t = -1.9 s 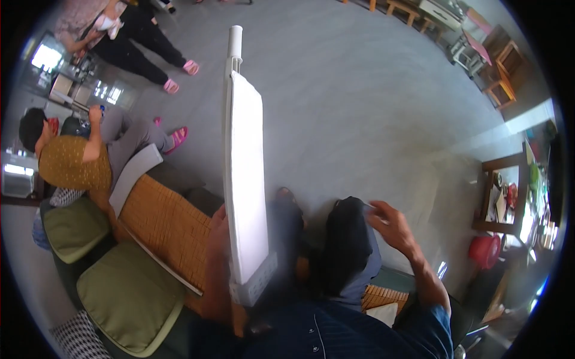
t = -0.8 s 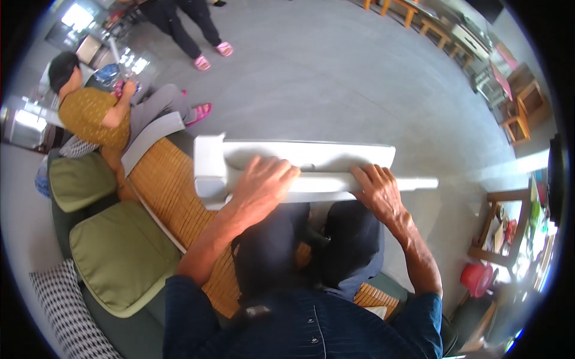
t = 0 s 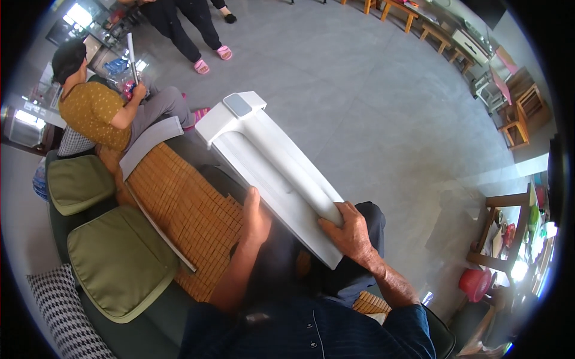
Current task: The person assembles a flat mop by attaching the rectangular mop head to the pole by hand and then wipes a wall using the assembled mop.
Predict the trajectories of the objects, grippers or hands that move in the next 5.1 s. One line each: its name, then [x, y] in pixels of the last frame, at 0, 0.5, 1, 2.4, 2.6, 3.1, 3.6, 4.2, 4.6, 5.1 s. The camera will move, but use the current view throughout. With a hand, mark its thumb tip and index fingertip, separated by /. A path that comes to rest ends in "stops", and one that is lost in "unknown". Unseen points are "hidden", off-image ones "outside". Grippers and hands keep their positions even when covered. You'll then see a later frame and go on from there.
white flat mop head with short handle: [283, 180] [277, 184] [278, 184] [273, 188] [273, 188] [276, 190] [273, 190] [253, 182] [245, 180] [250, 177]
left hand: [249, 187]/[263, 175] [242, 187]/[267, 175] [283, 189]/[289, 187] [282, 185]/[297, 186] [283, 186]/[297, 185] [283, 184]/[298, 184] [286, 184]/[300, 186] [254, 184]/[260, 180] [242, 180]/[247, 174] [258, 176]/[228, 156]
right hand: [323, 222]/[331, 208] [312, 224]/[316, 220] [310, 227]/[305, 229] [305, 238]/[311, 230] [307, 238]/[311, 230] [309, 234]/[311, 231] [306, 235]/[307, 232] [320, 264]/[316, 256] [328, 259]/[323, 256] [330, 250]/[324, 259]

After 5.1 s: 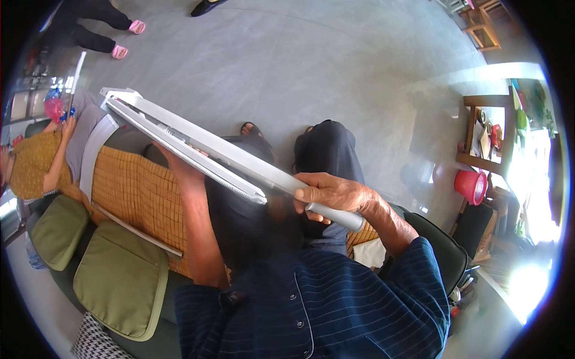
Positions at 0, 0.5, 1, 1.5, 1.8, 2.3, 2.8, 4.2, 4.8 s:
white flat mop head with short handle: [182, 142] [190, 141] [190, 141] [201, 140] [175, 143] [182, 138] [191, 108] [201, 138] [175, 127]
left hand: [194, 136]/[162, 128] [158, 131]/[160, 125] [156, 133]/[162, 123] [165, 134]/[183, 125] [179, 143]/[179, 126] [176, 137]/[193, 111] [182, 113]/[163, 121] [120, 110]/[113, 109] [150, 130]/[161, 120]
right hand: [294, 191]/[293, 201] [297, 178]/[284, 195] [296, 180]/[295, 205] [303, 202]/[287, 193] [287, 222]/[279, 199] [281, 214]/[281, 177] [304, 218]/[291, 207] [324, 223]/[305, 223] [285, 224]/[277, 213]

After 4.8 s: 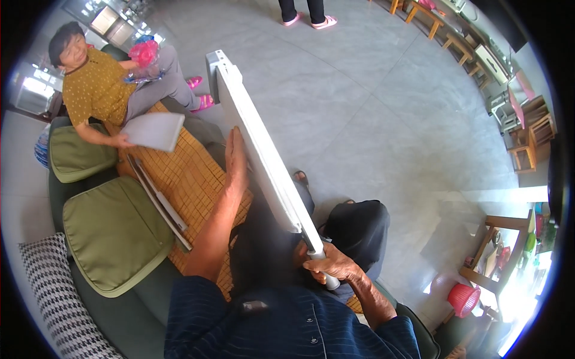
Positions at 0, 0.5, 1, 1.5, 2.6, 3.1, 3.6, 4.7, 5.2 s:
white flat mop head with short handle: [258, 144] [249, 138] [246, 141] [249, 143] [266, 125] [269, 128] [275, 130] [268, 132] [263, 133]
left hand: [234, 132]/[243, 129] [228, 147]/[253, 140] [256, 165]/[257, 157] [251, 166]/[251, 164] [324, 202]/[279, 150] [309, 188]/[292, 156] [307, 192]/[299, 165] [260, 184]/[246, 166] [255, 187]/[235, 168]
right hand: [306, 267]/[302, 256] [299, 252]/[305, 241] [300, 249]/[309, 234] [303, 249]/[307, 236] [310, 246]/[304, 238] [310, 245]/[298, 236] [311, 242]/[299, 235] [276, 242]/[275, 235] [273, 244]/[273, 236]

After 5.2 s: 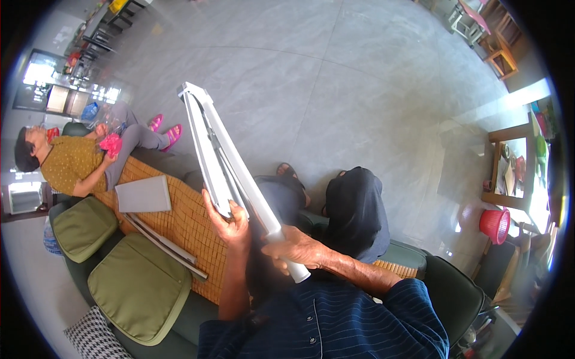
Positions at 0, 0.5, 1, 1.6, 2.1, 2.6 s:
white flat mop head with short handle: [214, 151] [210, 152] [202, 150] [200, 154] [193, 163] [185, 192]
left hand: [230, 203]/[203, 194] [229, 204]/[202, 195] [198, 199]/[195, 185] [197, 182]/[207, 173] [196, 189]/[206, 176] [180, 211]/[195, 193]
right hand: [264, 251]/[265, 241] [262, 254]/[263, 243] [269, 246]/[278, 226] [284, 241]/[286, 217] [294, 231]/[292, 207] [285, 247]/[275, 223]

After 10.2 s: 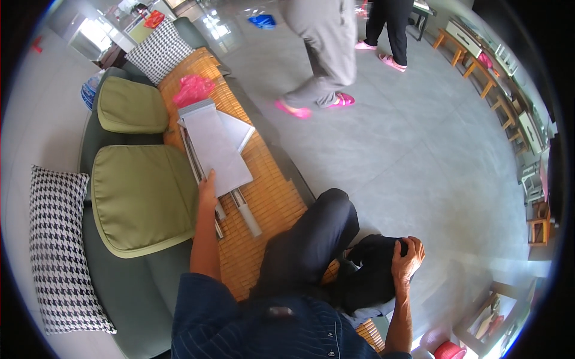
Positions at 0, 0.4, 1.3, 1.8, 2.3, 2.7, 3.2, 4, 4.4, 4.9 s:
white flat mop head with short handle: [214, 150] [197, 153] stops
folded white tissue: hidden hidden hidden hidden hidden hidden [368, 348] [355, 348] [434, 286] [411, 241]
left hand: [212, 169]/[211, 173] [192, 176]/[195, 178] [224, 174]/[217, 171] [236, 179]/[223, 173] [237, 192]/[219, 184] [321, 220]/[314, 197] [331, 203]/[333, 182] [332, 214]/[332, 191] [332, 215]/[330, 193] [339, 214]/[334, 191]
right hand: [399, 244]/[404, 241] [393, 241]/[399, 238] [383, 237]/[391, 234] [383, 236]/[391, 233] [386, 237]/[393, 234] [384, 241]/[390, 239] [417, 279]/[424, 276] [348, 347]/[353, 345] [422, 282]/[425, 280] [392, 240]/[395, 231]

